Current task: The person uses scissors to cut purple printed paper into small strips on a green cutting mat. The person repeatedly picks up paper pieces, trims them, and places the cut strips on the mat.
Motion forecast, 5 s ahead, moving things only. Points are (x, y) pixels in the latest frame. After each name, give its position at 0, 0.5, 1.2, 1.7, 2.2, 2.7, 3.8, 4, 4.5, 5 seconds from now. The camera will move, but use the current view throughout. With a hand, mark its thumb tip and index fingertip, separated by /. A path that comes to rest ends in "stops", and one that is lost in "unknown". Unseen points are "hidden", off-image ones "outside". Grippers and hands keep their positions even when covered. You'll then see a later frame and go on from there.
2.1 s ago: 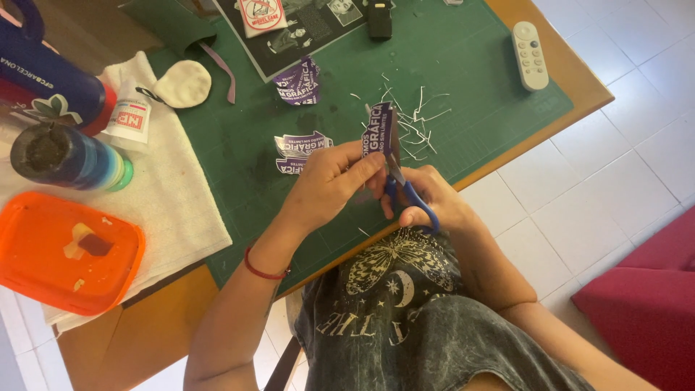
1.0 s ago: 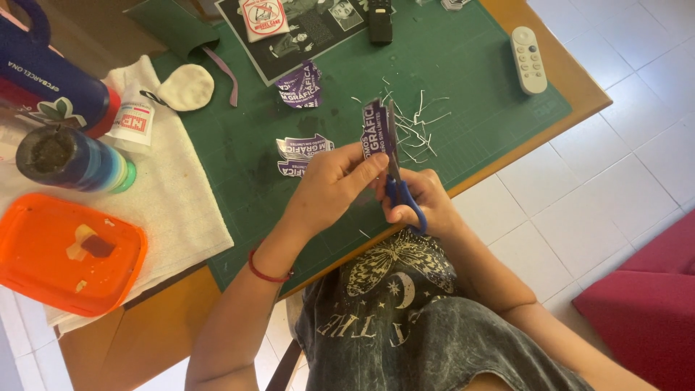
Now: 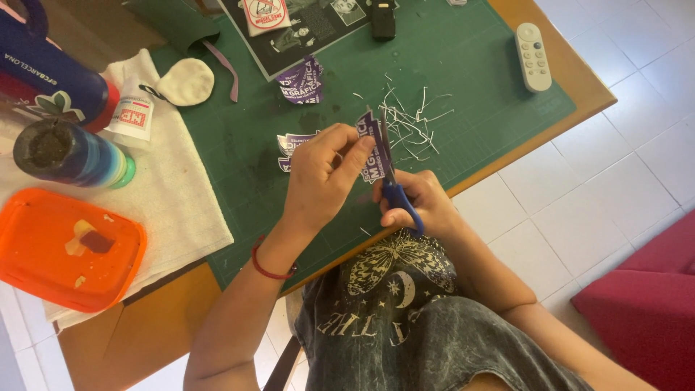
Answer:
purple printed paper sticker: (370, 148) (378, 154) (384, 158) (374, 150) (377, 159) (368, 159) (361, 156) (361, 155) (371, 177) (372, 178)
left hand: (367, 140)/(363, 161) (376, 147)/(371, 166) (382, 153)/(379, 172) (371, 141)/(379, 153) (377, 143)/(380, 154) (366, 139)/(373, 151) (351, 147)/(354, 161) (351, 147)/(354, 161) (375, 154)/(377, 167) (376, 153)/(377, 169)
right hand: (376, 223)/(376, 202) (379, 222)/(377, 203) (382, 219)/(384, 203) (377, 211)/(380, 195) (375, 218)/(379, 199) (376, 220)/(375, 198) (379, 235)/(381, 210) (379, 234)/(381, 209) (392, 234)/(384, 210) (395, 234)/(381, 211)

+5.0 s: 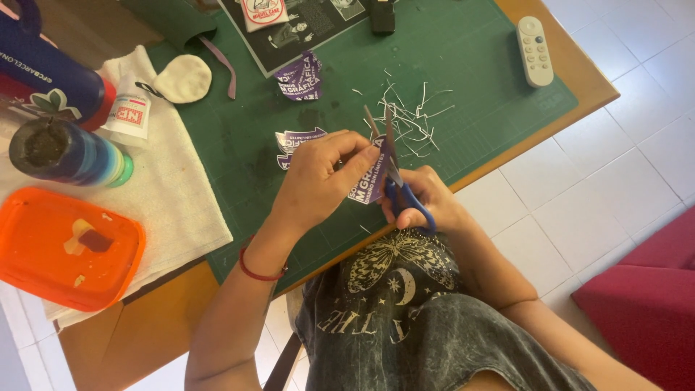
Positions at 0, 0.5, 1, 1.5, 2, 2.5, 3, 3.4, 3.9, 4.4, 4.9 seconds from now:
blue-handled scissors: (394, 176) (400, 172) (399, 169) (405, 157) (397, 164) (387, 175) stops
purple printed paper sticker: (371, 174) (389, 167) (386, 164) (379, 142) (351, 125) (342, 136) (347, 140) (347, 139) (349, 137) (349, 135) (346, 130)
left hand: (375, 148)/(377, 165) (383, 148)/(383, 168) (382, 145)/(379, 164) (369, 144)/(372, 142) (350, 120)/(359, 127) (362, 130)/(367, 135) (367, 134)/(370, 145) (367, 132)/(368, 147) (369, 135)/(369, 146) (367, 135)/(366, 143) (364, 135)/(361, 149)
right hand: (395, 231)/(381, 208) (388, 222)/(381, 202) (383, 215)/(387, 202) (390, 201)/(390, 188) (383, 209)/(385, 194) (372, 221)/(373, 202) (374, 219)/(369, 197) (376, 220)/(368, 197) (377, 220)/(372, 197) (378, 219)/(377, 198) (379, 219)/(380, 200)

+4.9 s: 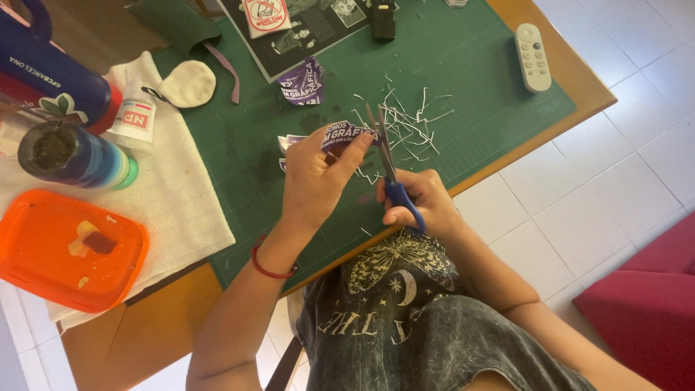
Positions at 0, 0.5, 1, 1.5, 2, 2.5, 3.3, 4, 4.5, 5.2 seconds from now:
purple printed paper sticker: (347, 134) (348, 126) (352, 125) (358, 117) (370, 125) (371, 126) (392, 115) (397, 125) (396, 121) (384, 129)
left hand: (365, 138)/(362, 152) (364, 135)/(361, 153) (366, 138)/(364, 150) (354, 131)/(357, 138) (364, 137)/(365, 145) (365, 139)/(368, 147) (369, 141)/(370, 145) (369, 141)/(365, 150) (374, 145)/(373, 152) (387, 157)/(383, 163)

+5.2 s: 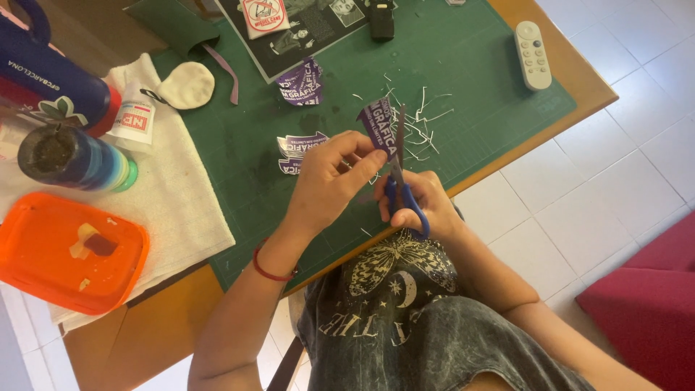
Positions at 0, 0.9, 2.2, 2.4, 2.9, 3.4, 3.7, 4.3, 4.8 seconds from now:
left hand: (384, 156)/(381, 162) (377, 145)/(372, 159) (363, 137)/(368, 153) (363, 138)/(369, 152) (376, 148)/(375, 162) (380, 151)/(377, 168) (376, 148)/(376, 164) stops

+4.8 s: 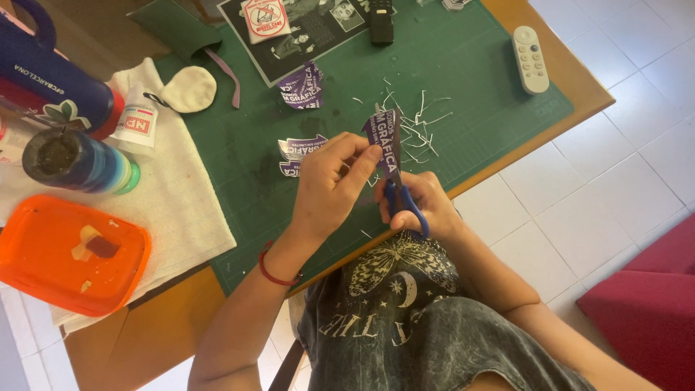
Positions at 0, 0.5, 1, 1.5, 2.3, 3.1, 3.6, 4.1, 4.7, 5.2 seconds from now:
purple printed paper sticker: (384, 141) (387, 145) (387, 153) (389, 153) (382, 153) (374, 152) (388, 157) (389, 158) (394, 157) (385, 153)
left hand: (375, 147)/(376, 166) (380, 154)/(377, 168) (376, 153)/(374, 170) (378, 154)/(375, 171) (374, 150)/(369, 167) (372, 144)/(372, 157) (383, 156)/(378, 170) (381, 157)/(370, 178) (386, 157)/(381, 179) (373, 147)/(375, 163)
right hand: (388, 228)/(376, 203) (391, 227)/(378, 203) (394, 230)/(374, 200) (395, 231)/(375, 202) (388, 232)/(376, 204) (385, 232)/(379, 209) (393, 232)/(376, 206) (401, 235)/(376, 203) (391, 228)/(378, 206) (390, 226)/(379, 203)

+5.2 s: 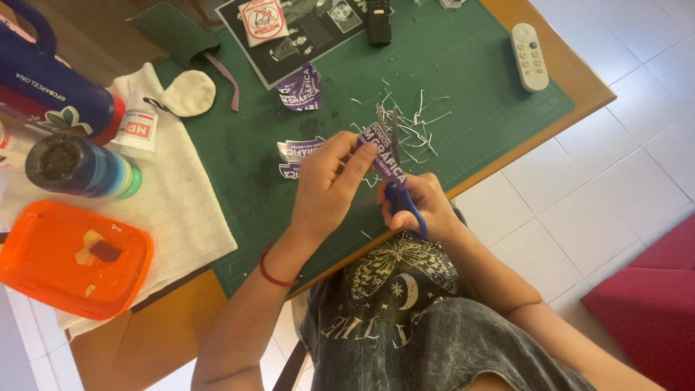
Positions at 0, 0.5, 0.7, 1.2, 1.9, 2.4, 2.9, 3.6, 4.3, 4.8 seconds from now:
purple printed paper sticker: (382, 154) (380, 165) (380, 165) (374, 165) (382, 168) (387, 169) (377, 168) stops

